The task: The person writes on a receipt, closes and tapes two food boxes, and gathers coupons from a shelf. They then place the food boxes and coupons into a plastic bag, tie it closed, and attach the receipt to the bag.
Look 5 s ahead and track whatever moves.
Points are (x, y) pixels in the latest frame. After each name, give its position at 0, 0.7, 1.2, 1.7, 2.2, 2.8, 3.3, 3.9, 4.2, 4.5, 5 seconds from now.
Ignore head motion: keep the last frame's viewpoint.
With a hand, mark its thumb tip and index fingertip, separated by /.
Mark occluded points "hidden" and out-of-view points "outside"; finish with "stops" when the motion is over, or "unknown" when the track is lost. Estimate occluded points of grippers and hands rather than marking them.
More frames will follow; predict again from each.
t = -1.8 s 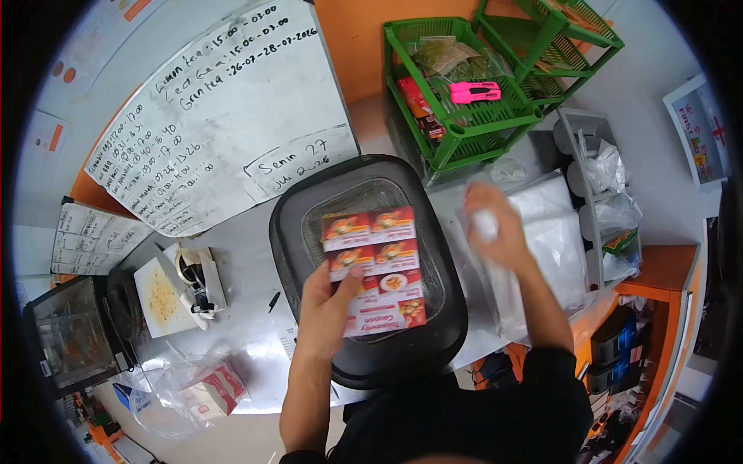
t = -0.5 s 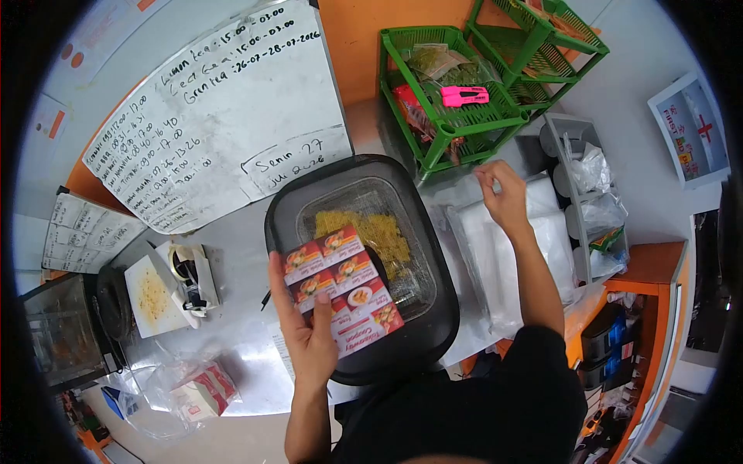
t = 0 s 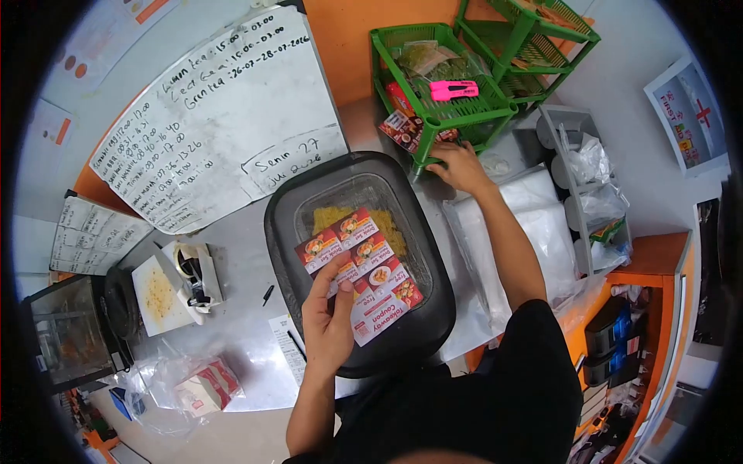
red and white coupon sheet: (359, 276) (391, 282) (303, 250) (350, 232) (315, 242) (310, 255) (312, 275) (313, 316) (308, 341) (254, 393) (239, 422)
dark red takeaway coupon sheet: (412, 132) (393, 238) (346, 257) (394, 258) (349, 281) (342, 293) (348, 318) (354, 363) (346, 383) (300, 435) (261, 446)
orange takeaway flyer: hidden hidden hidden hidden hidden hidden hidden (446, 151) (392, 280) (300, 411) (299, 446)
left hand: (347, 281)/(347, 256) (380, 260)/(385, 244) (351, 270)/(336, 257) (378, 253)/(383, 247) (316, 277)/(320, 270) (311, 289)/(311, 280) (313, 311)/(314, 302) (320, 352)/(321, 342) (313, 369)/(314, 353) (263, 411)/(276, 399) (247, 440)/(257, 431)
right hand: (434, 167)/(430, 149) (436, 273)/(434, 274) (439, 139)/(436, 136) (442, 232)/(437, 209) (449, 123)/(452, 109) (406, 105)/(399, 88) (401, 111)/(397, 95) (474, 168)/(473, 160) (445, 332)/(443, 328) (324, 444)/(320, 445) (308, 445)/(307, 437)

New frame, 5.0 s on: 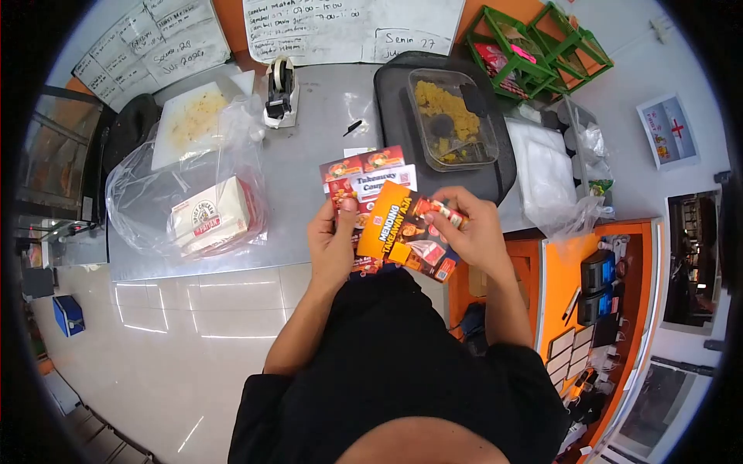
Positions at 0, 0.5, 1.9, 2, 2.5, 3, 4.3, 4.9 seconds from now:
red and white coupon sheet: (358, 166) (386, 169) (179, 168) (153, 185) hidden hidden hidden hidden
dark red takeaway coupon sheet: (377, 203) (408, 206) hidden hidden hidden hidden hidden hidden
orange takeaway flyer: (409, 231) (440, 200) (193, 206) (172, 204) hidden hidden hidden hidden
clear plastic bag: (189, 195) (189, 195) (189, 195) (189, 195) (187, 203) (169, 209) (174, 235) (200, 241)
stacked red and white food boxes: (214, 217) (214, 217) (214, 217) (214, 217) (214, 217) (203, 213) hidden (242, 219)
left hand: (350, 200)/(364, 194) (372, 184)/(383, 164) (177, 226)/(177, 205) (159, 231)/(162, 211) (119, 187)/(117, 185) (89, 224)/(91, 218) (140, 266)/(113, 190) (187, 246)/(181, 221)
right hand: (433, 216)/(437, 200) (461, 198)/(458, 194) (202, 211)/(209, 174) (178, 207)/(183, 168) (183, 175)/(179, 171) (202, 197)/(219, 166) (189, 217)/(187, 205) (175, 246)/(167, 219)

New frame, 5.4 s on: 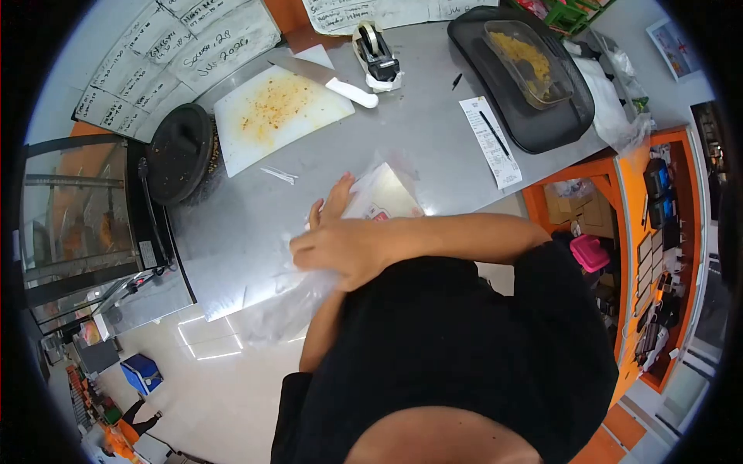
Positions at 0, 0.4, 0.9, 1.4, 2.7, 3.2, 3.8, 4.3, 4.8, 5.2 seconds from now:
clear plastic bag: (342, 244) (317, 258) (413, 198) (377, 229) (292, 280) (320, 255) (320, 255) (321, 249) stops
stacked red and white food boxes: (381, 203) (375, 226) (429, 157) (418, 189) (289, 257) (319, 230) (319, 231) (320, 225) stops
thin white zip tie: (279, 175) (279, 175) hidden hidden (282, 178) (305, 181) (335, 186) (365, 210) (365, 203) (364, 196)
left hand: (370, 217)/(358, 194) (344, 210)/(367, 193) (378, 158)/(369, 115) (378, 194)/(344, 129) (293, 266)/(279, 239) (325, 243)/(319, 212) (326, 240)/(317, 211) stops
right hand: (334, 280)/(314, 267) (446, 147)/(435, 140) (479, 231)/(431, 144) (452, 240)/(406, 173) (302, 177)/(299, 175) (351, 205)/(342, 210) (361, 199)/(352, 194) (371, 217)/(362, 219) (378, 234)/(360, 235) (383, 220)/(353, 193)

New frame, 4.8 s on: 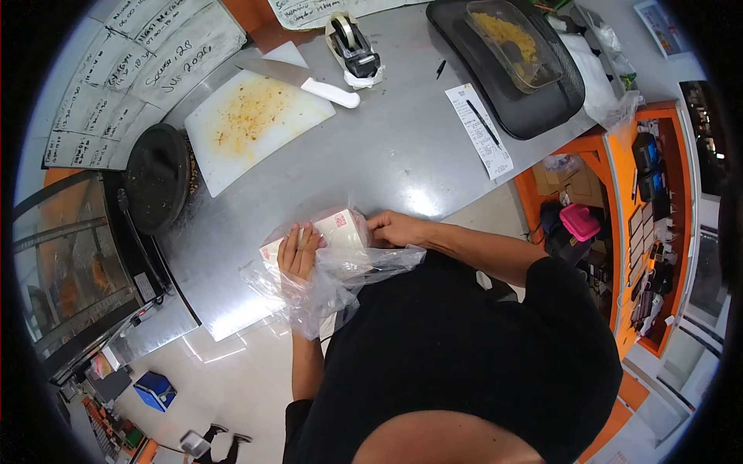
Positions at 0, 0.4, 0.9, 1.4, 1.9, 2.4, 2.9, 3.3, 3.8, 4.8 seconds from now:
clear plastic bag: (323, 267) (320, 267) (312, 263) (301, 278) (312, 281) (328, 279) stops
stacked red and white food boxes: (319, 241) (316, 244) (316, 249) (307, 245) stops
thin white zip tie: (358, 214) (358, 212) (359, 207) (308, 254) (314, 254) (303, 262) (307, 263) stops
left hand: (322, 251)/(315, 232) (323, 254)/(316, 233) (296, 267)/(300, 258) (305, 277)/(299, 264) (315, 284)/(306, 263) (309, 282)/(310, 270) (306, 265)/(298, 259) stops
right hand: (374, 240)/(356, 244) (379, 231)/(345, 203) (373, 187)/(365, 185) (319, 254)/(318, 249) (322, 256)/(318, 251) (314, 267)/(304, 257) (318, 267)/(310, 263) (320, 260)/(314, 252) stops

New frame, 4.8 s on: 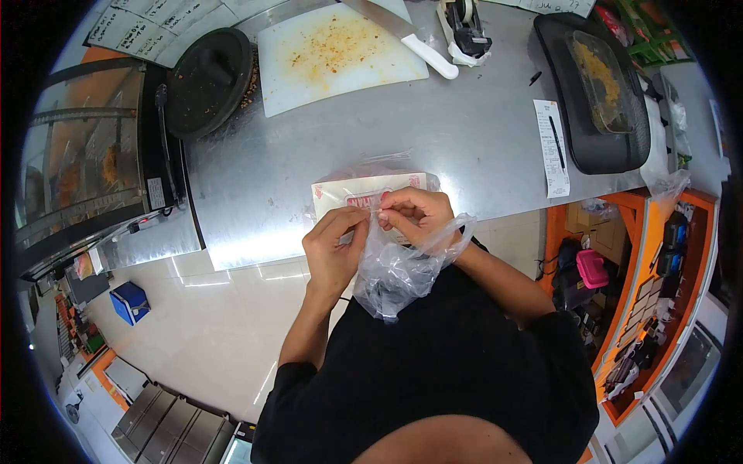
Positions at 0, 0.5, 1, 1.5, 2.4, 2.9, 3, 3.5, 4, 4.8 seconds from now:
clear plastic bag: (389, 241) (389, 244) (391, 243) (388, 173) (459, 137) (455, 112) stops
stacked red and white food boxes: (369, 197) (369, 197) (375, 209) (408, 194) (457, 142) (450, 137) stops
white paper receipt: (551, 148) (551, 148) (551, 148) (551, 148) (551, 148) (542, 154) (536, 155) (431, 223) (421, 173) (423, 176)
black pen: (556, 142) (556, 142) (556, 142) (556, 142) (554, 136) (558, 122) stops
left hand: (363, 220)/(364, 212) (373, 215)/(371, 206) (371, 215)/(369, 209) (356, 196)/(358, 174) (501, 210)/(492, 196) (538, 172)/(538, 141) (531, 179)/(529, 147) (441, 241)/(406, 232) (419, 183)/(393, 160) (419, 174)/(388, 148)
right hand: (385, 215)/(383, 208) (381, 213)/(380, 205) (443, 160)/(440, 153) (438, 183)/(435, 169) (558, 144)/(553, 141) (562, 140)/(567, 126) (555, 151)/(563, 134) (453, 220)/(448, 192) (448, 172)/(463, 173) (470, 24)/(468, 34)

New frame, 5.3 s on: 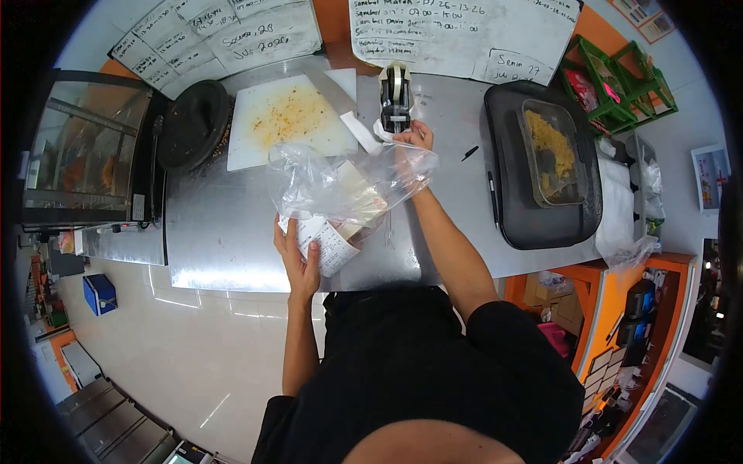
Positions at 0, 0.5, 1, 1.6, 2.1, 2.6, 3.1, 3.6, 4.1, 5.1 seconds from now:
white paper receipt: (322, 242) (312, 234) (306, 236) (314, 234) stops
piece of clear tape: (397, 138) (409, 227) (327, 235) hidden hidden hidden hidden hidden hidden hidden
piece of clear tape: hidden hidden hidden hidden hidden (397, 117) (401, 139) (406, 141) (421, 288) (310, 257)
right hand: (398, 132)/(399, 135) (411, 224)/(411, 222) (329, 243)/(336, 239) (356, 223)/(373, 215) (401, 105)/(408, 110) (397, 112)/(395, 115) (401, 145)/(403, 149) (405, 153)/(406, 154) (429, 279)/(432, 274) (314, 252)/(321, 241)

